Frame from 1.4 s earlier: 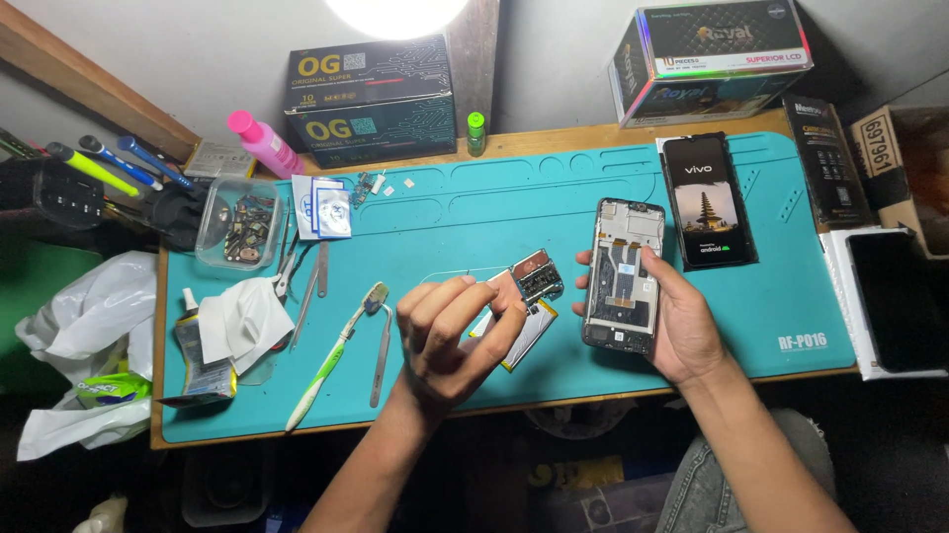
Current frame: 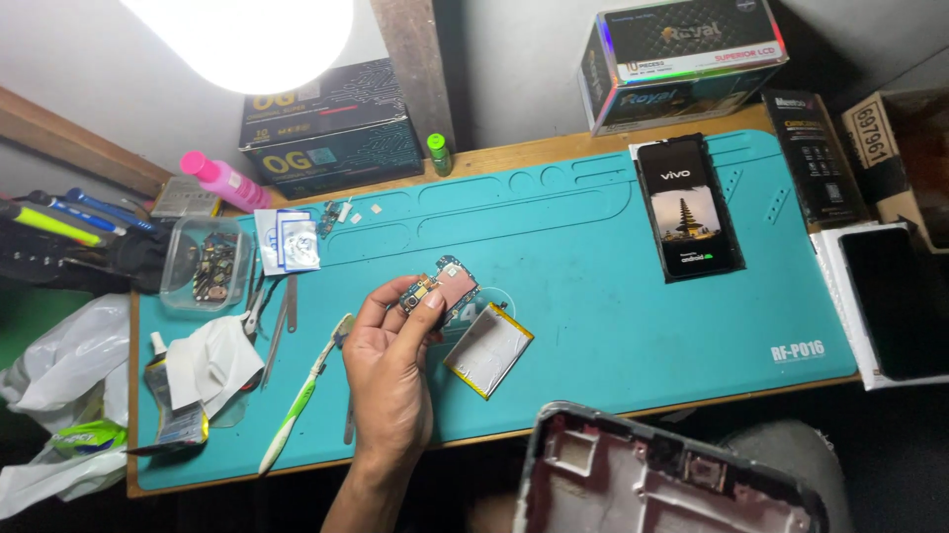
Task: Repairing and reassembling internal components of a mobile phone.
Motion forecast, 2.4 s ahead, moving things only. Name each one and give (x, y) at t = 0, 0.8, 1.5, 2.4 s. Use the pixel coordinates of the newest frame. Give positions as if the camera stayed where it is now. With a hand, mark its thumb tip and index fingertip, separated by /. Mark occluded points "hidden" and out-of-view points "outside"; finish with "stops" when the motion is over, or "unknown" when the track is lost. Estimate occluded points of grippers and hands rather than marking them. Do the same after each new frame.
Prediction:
opened phone chassis: (667, 486) (747, 281) (754, 283) (575, 321)
phone motherboard with copper shield: (440, 290) (766, 143) (847, 130) (823, 144)
left hand: (429, 297)/(417, 277) (738, 143)/(729, 137) (790, 123)/(771, 106) (574, 342)/(566, 300)
right hand: (654, 356)/(517, 400) (782, 278)/(741, 260) (791, 281)/(737, 258) (636, 298)/(605, 257)

